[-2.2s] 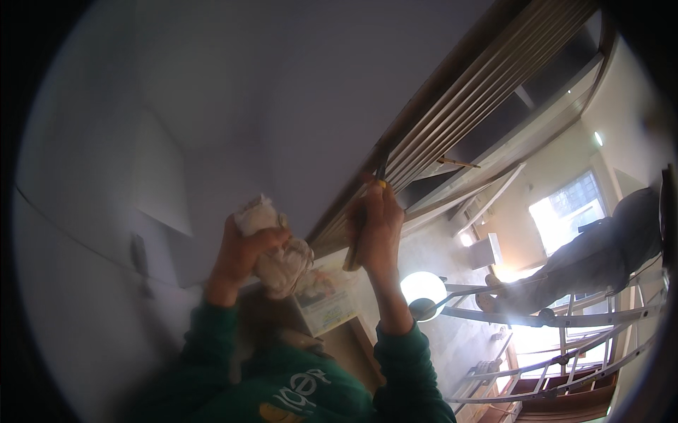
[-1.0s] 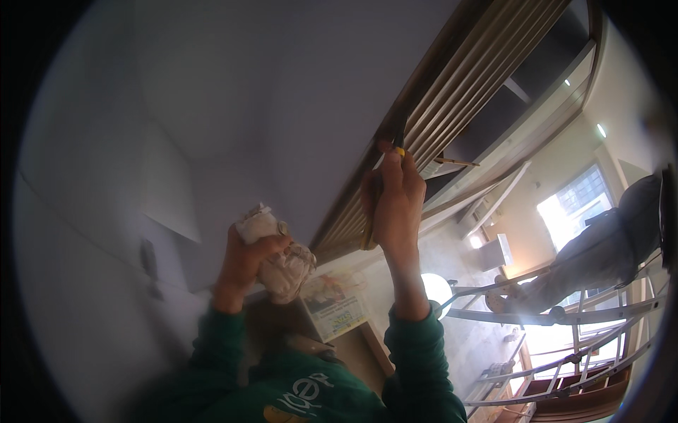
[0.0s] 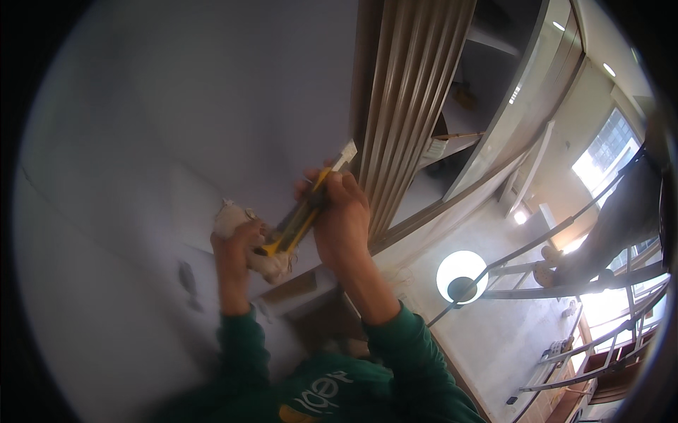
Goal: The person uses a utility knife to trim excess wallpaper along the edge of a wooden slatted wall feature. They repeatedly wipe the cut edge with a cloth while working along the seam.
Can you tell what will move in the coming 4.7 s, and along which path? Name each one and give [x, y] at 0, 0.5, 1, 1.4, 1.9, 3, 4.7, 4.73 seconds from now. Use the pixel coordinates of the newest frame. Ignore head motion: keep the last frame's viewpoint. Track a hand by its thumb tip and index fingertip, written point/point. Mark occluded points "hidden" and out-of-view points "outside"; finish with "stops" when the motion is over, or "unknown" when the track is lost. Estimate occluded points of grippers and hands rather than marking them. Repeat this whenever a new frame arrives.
yellow and black utility knife: [303, 207] [288, 180] [279, 150] [282, 167] [272, 125] [367, 191] [380, 167] [381, 167]
crumpled off-white cloth: [254, 239] [253, 213] [241, 189] [241, 193] [221, 166] [238, 203] [266, 210] [266, 210]
left hand: [253, 220]/[251, 217] [235, 189]/[240, 181] [226, 166]/[231, 153] [225, 165]/[232, 159] [212, 140]/[218, 132] [230, 182]/[229, 180] [261, 192]/[259, 191] [262, 192]/[259, 191]
right hand: [341, 170]/[326, 161] [332, 156]/[325, 147] [334, 122]/[324, 110] [333, 145]/[323, 134] [331, 119]/[321, 107] [367, 169]/[371, 158] [378, 147]/[385, 130] [377, 146]/[385, 129]

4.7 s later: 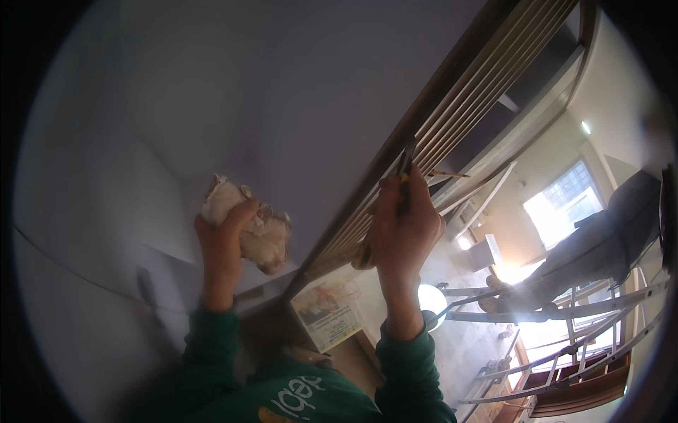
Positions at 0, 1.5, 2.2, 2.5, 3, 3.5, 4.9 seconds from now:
yellow and black utility knife: [392, 203] [293, 194] [294, 140] [291, 158] [305, 104] [347, 238] [388, 193]
crumpled off-white cloth: [249, 223] [230, 218] [234, 159] [224, 158] [225, 129] [224, 194] [241, 232]
left hand: [247, 202]/[242, 199] [219, 192]/[221, 187] [215, 114]/[233, 107] [207, 113]/[224, 104] [227, 99]/[231, 85] [219, 161]/[214, 156] [247, 210]/[241, 206]
right hand: [393, 181]/[404, 165] [344, 173]/[336, 162] [365, 134]/[350, 123] [354, 152]/[336, 138] [363, 129]/[353, 118] [367, 190]/[374, 175] [383, 179]/[397, 172]

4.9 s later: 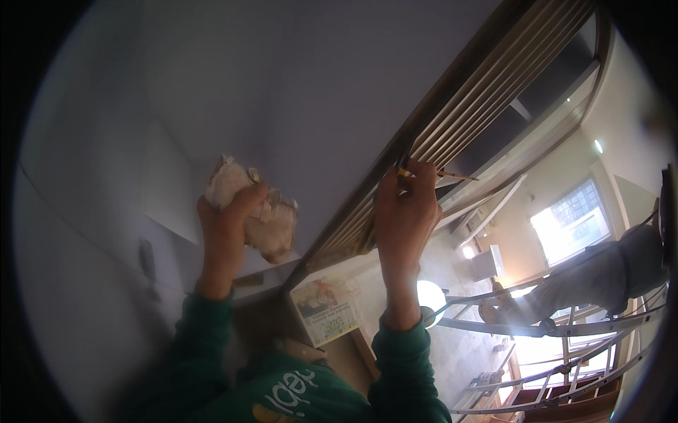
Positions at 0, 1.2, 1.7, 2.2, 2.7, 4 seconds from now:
yellow and black utility knife: [396, 185] [374, 176] [366, 171] [358, 166] [355, 164] [360, 161]
crumpled off-white cloth: [252, 208] [340, 137] [355, 131] [357, 126] [354, 123] [377, 106]
left hand: [260, 187]/[255, 183] [365, 128]/[358, 126] [380, 127]/[373, 123] [382, 128]/[373, 121] [382, 127]/[376, 100] [396, 119]/[376, 110]
right hand: [393, 172]/[407, 167] [373, 174]/[386, 159] [370, 168]/[374, 157] [362, 157]/[375, 151] [359, 156]/[371, 150] [356, 153]/[376, 150]

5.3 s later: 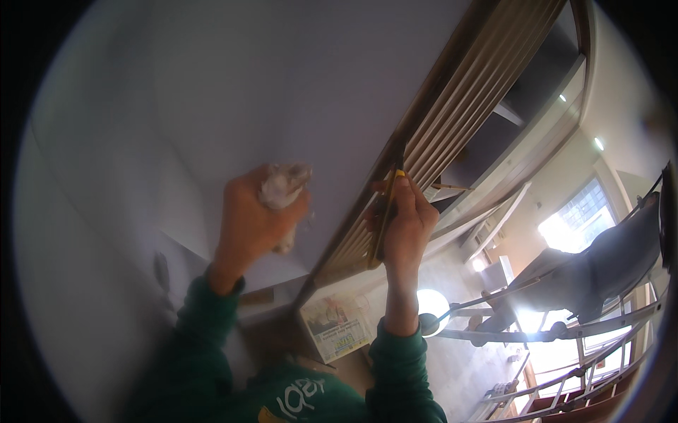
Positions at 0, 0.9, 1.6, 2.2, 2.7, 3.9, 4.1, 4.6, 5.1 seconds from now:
yellow and black utility knife: [388, 206] [369, 234] [339, 193] [331, 177] [321, 192] [385, 208] [386, 204] [389, 205] [369, 228]
crumpled off-white cloth: [284, 199] [297, 198] [339, 141] [350, 124] [349, 147] [290, 194] [295, 198] stops
left hand: [305, 194]/[298, 187] [313, 194]/[307, 188] [371, 144]/[350, 140] [365, 141]/[349, 128] [355, 164]/[343, 147] [313, 190]/[308, 174] [317, 195]/[313, 180] [316, 197]/[311, 190] [315, 196]/[310, 191]
right hand: [407, 176]/[387, 167] [382, 213]/[367, 207] [359, 170]/[361, 164] [359, 158]/[357, 156] [344, 176]/[343, 175] [405, 182]/[388, 169] [406, 175]/[389, 167] [406, 174]/[389, 171] [385, 201]/[369, 196]

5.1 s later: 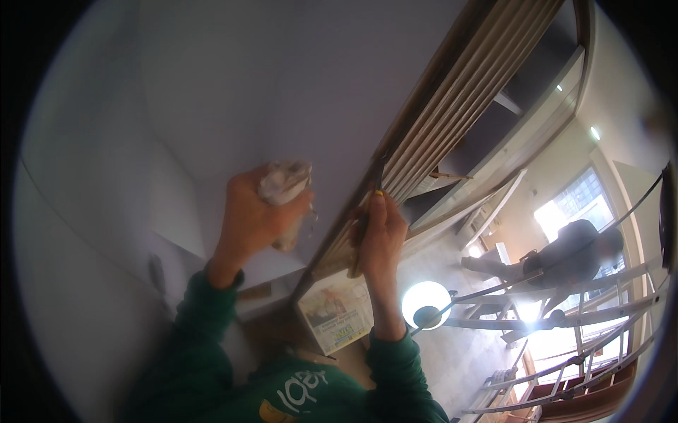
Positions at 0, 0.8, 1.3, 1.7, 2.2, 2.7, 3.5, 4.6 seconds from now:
yellow and black utility knife: [366, 222] [377, 188] [373, 189] [375, 221] [362, 235] [398, 214] [371, 212] [450, 206]
crumpled off-white cloth: [286, 197] [285, 215] [285, 216] [293, 231] [309, 243] [300, 243] [287, 239] [292, 247]
left hand: [307, 191]/[301, 186] [305, 208]/[299, 205] [305, 210]/[301, 202] [311, 223]/[306, 220] [318, 235]/[320, 218] [304, 234]/[307, 215] [295, 231]/[296, 215] [283, 229]/[290, 224]
right hand: [381, 193]/[364, 188] [366, 184]/[382, 167] [367, 190]/[376, 172] [362, 214]/[372, 204] [335, 234]/[331, 229] [366, 210]/[372, 197] [360, 212]/[368, 197] [452, 190]/[426, 179]

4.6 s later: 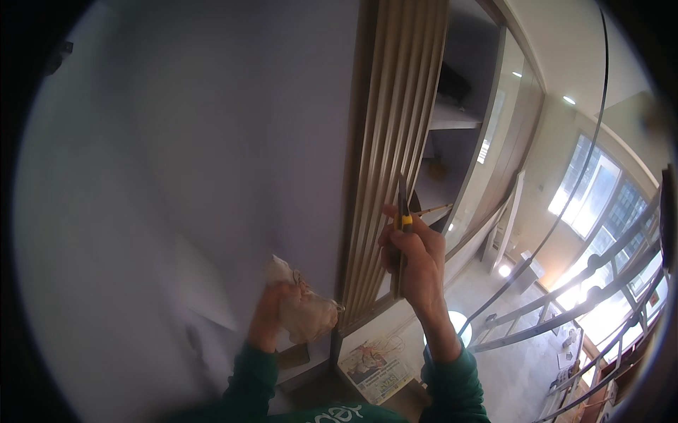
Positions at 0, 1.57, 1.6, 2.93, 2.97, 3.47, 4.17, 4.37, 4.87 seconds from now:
yellow and black utility knife: [402, 235] [374, 193] [373, 198] [422, 32] [416, 20] outside outside outside [413, 37]
right hand: [394, 223]/[378, 221] [368, 160]/[365, 173] [366, 163]/[363, 175] outside outside outside outside outside outside/[387, 6]

